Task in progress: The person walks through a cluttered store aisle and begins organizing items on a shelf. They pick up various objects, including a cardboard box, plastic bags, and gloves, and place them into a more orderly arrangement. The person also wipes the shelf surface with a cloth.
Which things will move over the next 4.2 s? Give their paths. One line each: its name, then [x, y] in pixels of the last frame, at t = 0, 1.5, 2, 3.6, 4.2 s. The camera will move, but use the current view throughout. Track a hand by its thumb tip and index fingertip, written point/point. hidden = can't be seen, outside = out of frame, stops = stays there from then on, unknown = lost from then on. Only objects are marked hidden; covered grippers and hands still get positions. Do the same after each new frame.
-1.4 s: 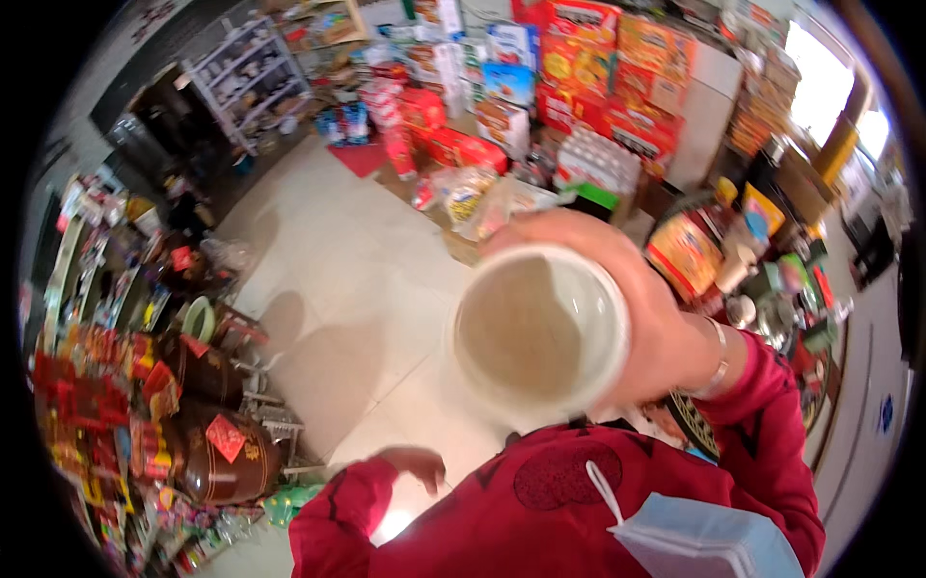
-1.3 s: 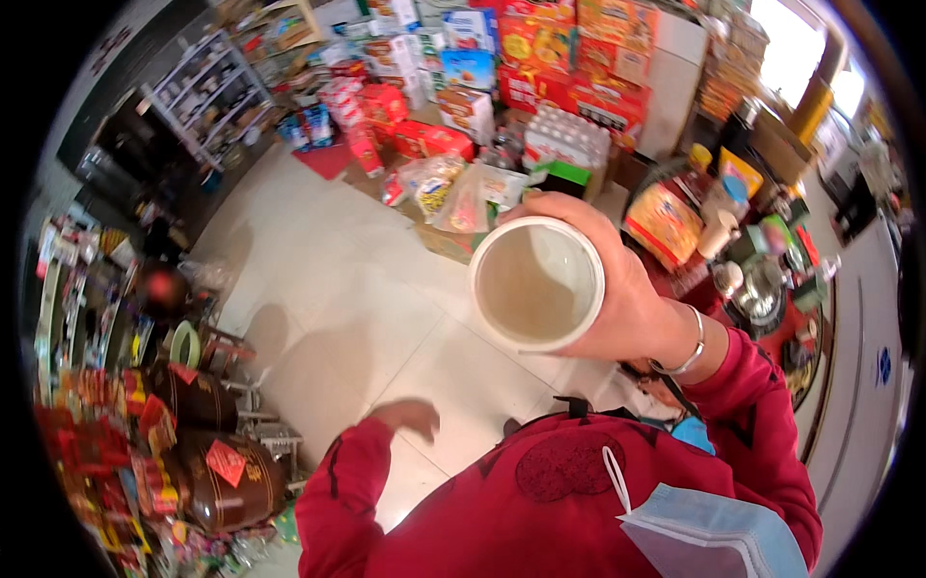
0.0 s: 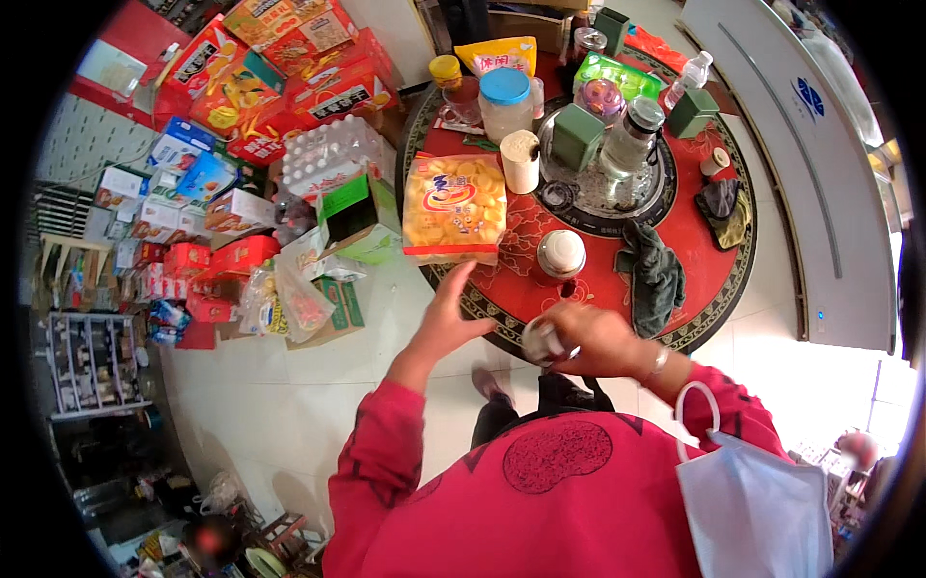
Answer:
round shiny cup lid: [547, 342] [562, 249] [555, 251] hidden hidden
dark green cloth: [653, 277] [653, 277] [653, 277] hidden [299, 547]
left hand: [492, 325]/[469, 261] [568, 285]/[556, 227] [564, 288]/[557, 234] outside outside/[188, 572]
right hand: [559, 364]/[547, 320] [568, 262]/[582, 224] [568, 275]/[557, 233] [325, 495]/[332, 502] [292, 529]/[297, 531]

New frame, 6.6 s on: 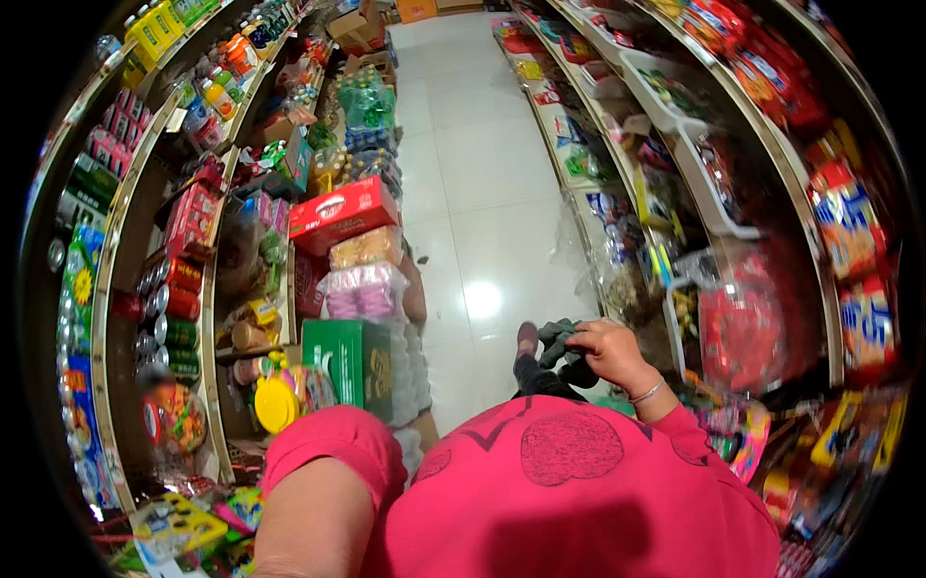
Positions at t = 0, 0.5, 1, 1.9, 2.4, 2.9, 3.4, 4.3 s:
dark green cloth: [561, 345] [516, 138] [473, 44] outside outside outside outside hidden
right hand: [592, 347]/[576, 341] [537, 135]/[524, 133] [492, 39]/[482, 40] outside outside outside outside outside

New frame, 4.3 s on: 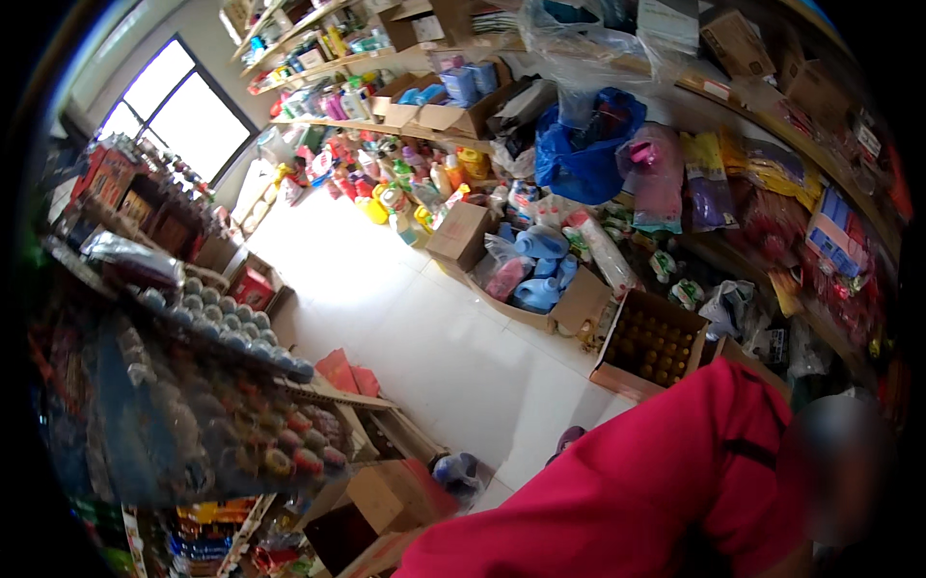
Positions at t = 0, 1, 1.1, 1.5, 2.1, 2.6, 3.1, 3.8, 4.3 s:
dark green cloth: hidden hidden hidden hidden [691, 456] [737, 480] [769, 500] [824, 527] hidden
right hand: [843, 470]/[831, 463] [772, 427]/[761, 423] [768, 419]/[757, 416] [751, 434]/[743, 427] [697, 471]/[696, 470] [730, 495]/[732, 494] [764, 513]/[764, 514] [820, 535]/[820, 534] unknown

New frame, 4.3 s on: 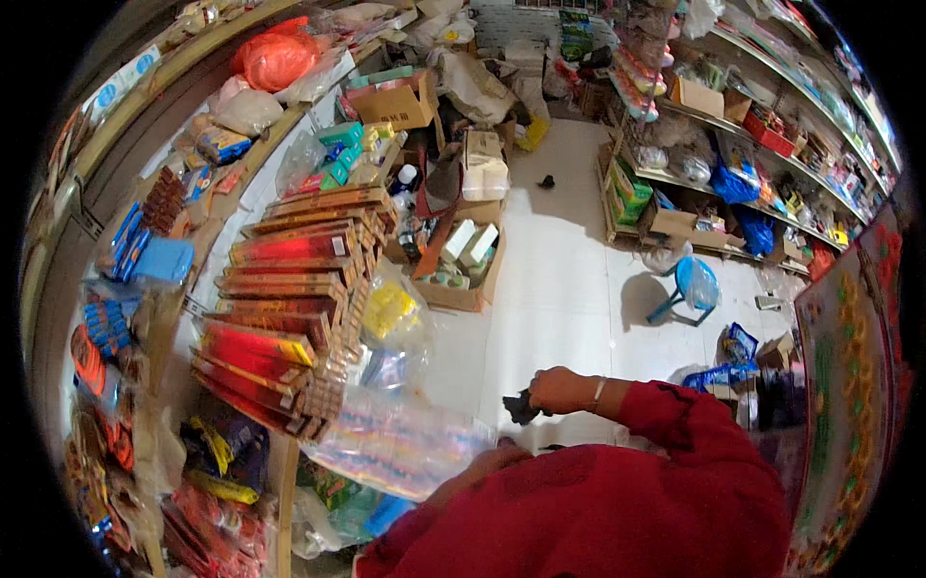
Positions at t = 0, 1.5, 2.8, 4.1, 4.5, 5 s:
dark green cloth: [519, 406] [657, 209] [783, 253] [832, 307] [820, 302] [798, 333]
left hand: [521, 468]/[529, 459] [657, 215]/[655, 223] [780, 243]/[780, 248] [831, 304]/[830, 315] [829, 291]/[827, 310] [769, 293]/[765, 296]
right hand: [548, 405]/[546, 403] [674, 204]/[681, 207] [792, 274]/[795, 279] [828, 327]/[827, 336] [823, 322]/[817, 317] [801, 334]/[797, 338]

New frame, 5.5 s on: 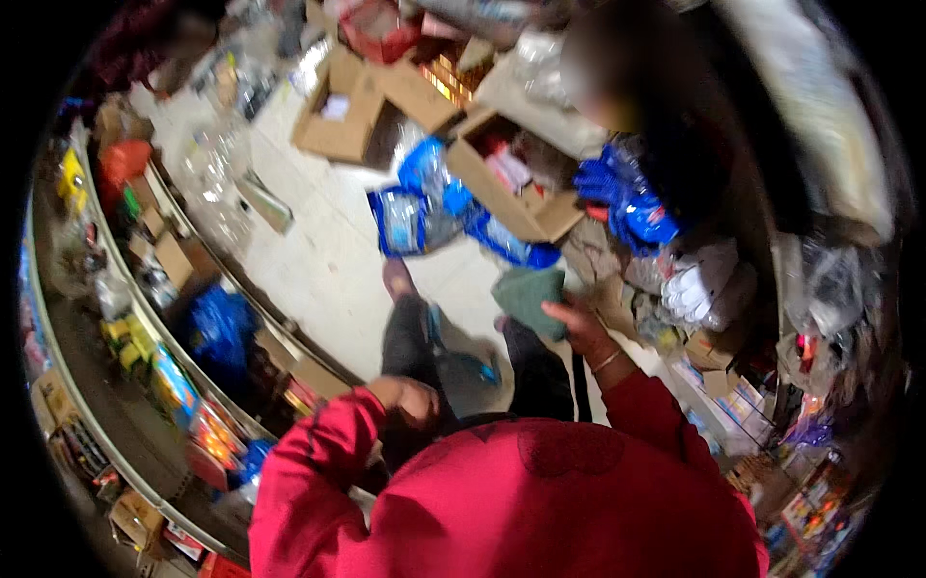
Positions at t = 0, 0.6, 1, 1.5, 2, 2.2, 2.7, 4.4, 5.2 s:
dark green cloth: [531, 299] [501, 278] [468, 241] [492, 265] [495, 312] [531, 302] [520, 310] [535, 308] [571, 318]
small open cardboard box of packets: hidden hidden hidden [715, 356] [715, 356] [715, 356] [715, 356] [715, 351] [629, 353]
left hand: [421, 427]/[422, 424] [455, 315]/[455, 319] [449, 237]/[454, 233] [459, 243]/[467, 239] [534, 310]/[538, 295] [513, 354]/[536, 339] [499, 321]/[515, 288] [722, 326]/[716, 323] [572, 337]/[591, 314]
right hand: [546, 303]/[534, 287] [522, 254]/[502, 257] [492, 231]/[470, 228] [525, 275]/[524, 271] [529, 285]/[526, 274] [531, 286]/[522, 276] [523, 307]/[515, 298] [549, 291]/[544, 282] [600, 320]/[593, 300]

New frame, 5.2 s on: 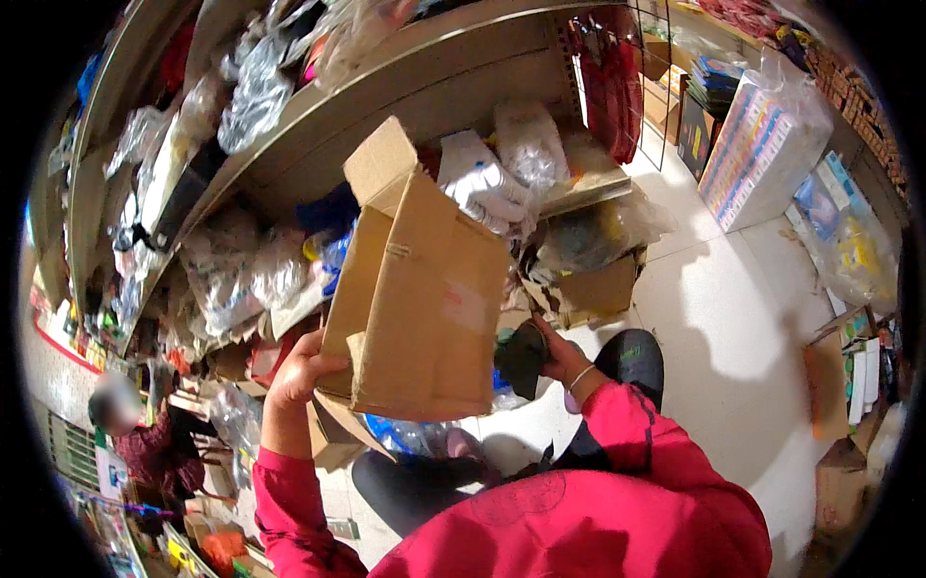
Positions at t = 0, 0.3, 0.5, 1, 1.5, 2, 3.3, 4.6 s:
dark green cloth: [521, 357] [510, 354] [486, 376] [294, 361] [326, 395] [295, 332] [391, 408] [266, 310]
small open cardboard box of packets: [417, 296] [371, 385] [337, 413] [329, 432] [341, 414] [345, 416] [319, 426] [375, 401]
left hand: [341, 361]/[356, 331] [333, 437]/[336, 409] [329, 465]/[326, 438] [340, 480]/[338, 460] [353, 466]/[349, 447] [348, 473]/[344, 453] [341, 467]/[337, 453] [391, 460]/[370, 439]
right hand: [533, 320]/[518, 321] [528, 317]/[511, 326] [489, 331]/[476, 343] [293, 351]/[285, 331] [350, 425]/[328, 410] [310, 350]/[297, 340] [388, 403]/[383, 391] [271, 322]/[259, 311]

